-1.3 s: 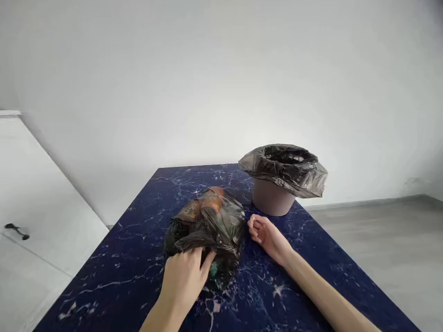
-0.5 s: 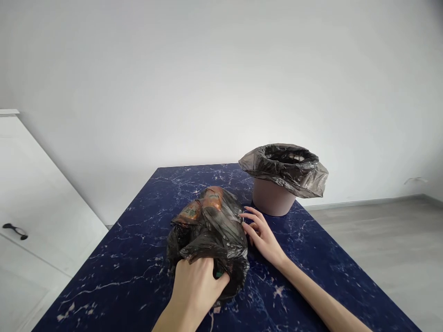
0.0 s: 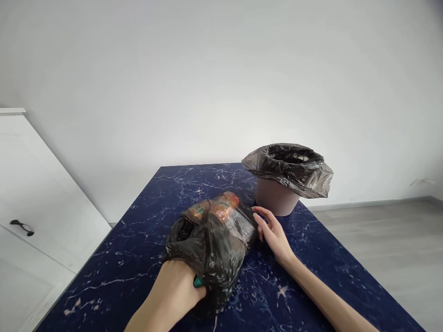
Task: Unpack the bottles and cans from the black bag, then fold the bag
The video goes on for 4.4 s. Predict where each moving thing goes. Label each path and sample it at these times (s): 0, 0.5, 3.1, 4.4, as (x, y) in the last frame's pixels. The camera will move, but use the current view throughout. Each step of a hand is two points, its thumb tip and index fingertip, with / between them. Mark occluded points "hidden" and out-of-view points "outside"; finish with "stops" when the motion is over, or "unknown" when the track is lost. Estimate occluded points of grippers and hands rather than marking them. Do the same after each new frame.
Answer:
black plastic bag: (211, 247) (208, 246) (202, 252) (202, 253)
clear water bottle with teal cap: (211, 263) hidden (81, 235) (110, 221)
left hand: (198, 284)/(202, 280) (186, 273)/(188, 272) (70, 214)/(38, 202) (151, 266)/(156, 281)
right hand: (256, 214)/(253, 209) (254, 216)/(254, 223) (261, 215)/(262, 221) (260, 216)/(261, 223)

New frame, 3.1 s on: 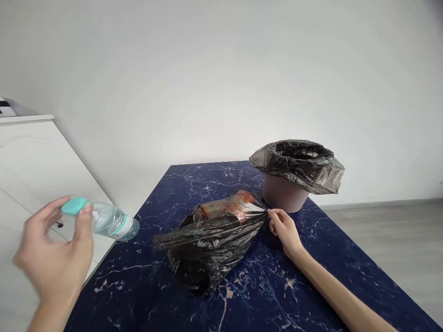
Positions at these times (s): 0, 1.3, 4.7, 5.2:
black plastic bag: (211, 243) (212, 243) (217, 251) (217, 252)
clear water bottle with teal cap: (109, 220) (132, 211) stops
left hand: (100, 203)/(74, 193) (166, 251)/(171, 265) unknown

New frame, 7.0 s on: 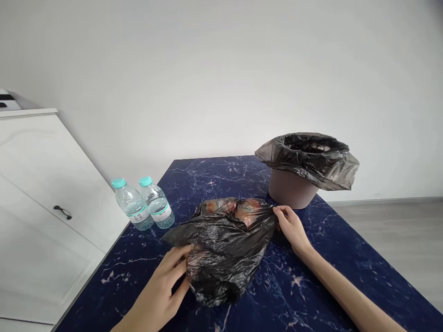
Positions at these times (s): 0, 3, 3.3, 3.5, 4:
orange soda can: (248, 211) hidden (117, 246) (123, 242) (126, 236)
right hand: (273, 207)/(274, 212) (281, 205)/(283, 210) stops

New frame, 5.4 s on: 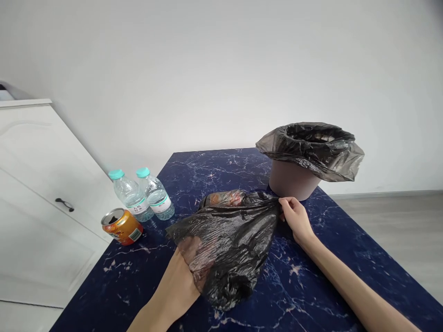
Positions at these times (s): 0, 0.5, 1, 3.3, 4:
black plastic bag: (228, 244) (230, 246) (226, 247) (244, 241) (242, 250)
orange soda can: (224, 199) (224, 199) (224, 199) (208, 240) hidden
right hand: (279, 198)/(279, 202) (278, 198)/(279, 202) (277, 197)/(279, 203) (292, 194)/(293, 200) (290, 196)/(291, 201)

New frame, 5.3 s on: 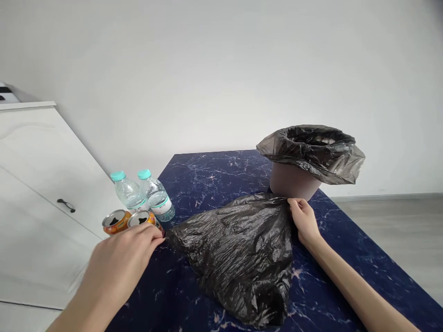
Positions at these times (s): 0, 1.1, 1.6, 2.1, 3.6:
black plastic bag: (242, 254) (255, 268) (267, 269) (268, 265) (259, 274)
left hand: (156, 237)/(156, 245) (235, 266)/(242, 252) unknown
right hand: (287, 198)/(290, 203) (283, 196)/(278, 201) (272, 202)/(272, 199) (295, 194)/(291, 195) (267, 230)/(269, 235)

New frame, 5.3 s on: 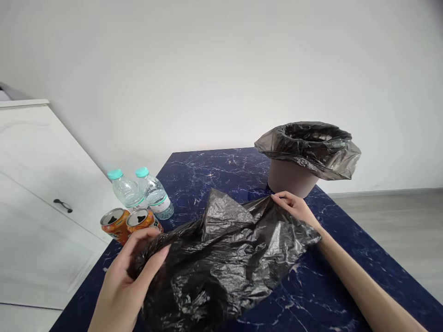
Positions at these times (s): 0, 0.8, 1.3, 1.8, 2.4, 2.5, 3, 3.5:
black plastic bag: (225, 258) (241, 261) (245, 258) (243, 262) (221, 266) (221, 264) (243, 260) (234, 260)
left hand: (164, 242)/(157, 234) (211, 251)/(216, 230) (202, 245)/(211, 241) (204, 281)/(208, 258) (172, 223)/(176, 217) (163, 217)/(166, 213) (197, 277)/(203, 266) (217, 266)/(222, 236)
right hand: (274, 198)/(272, 200) (275, 196)/(275, 199) (274, 195)/(275, 198) (275, 195)/(275, 199) (275, 196)/(275, 200) (276, 196)/(275, 200) (291, 200)/(292, 195) (304, 251)/(285, 218)

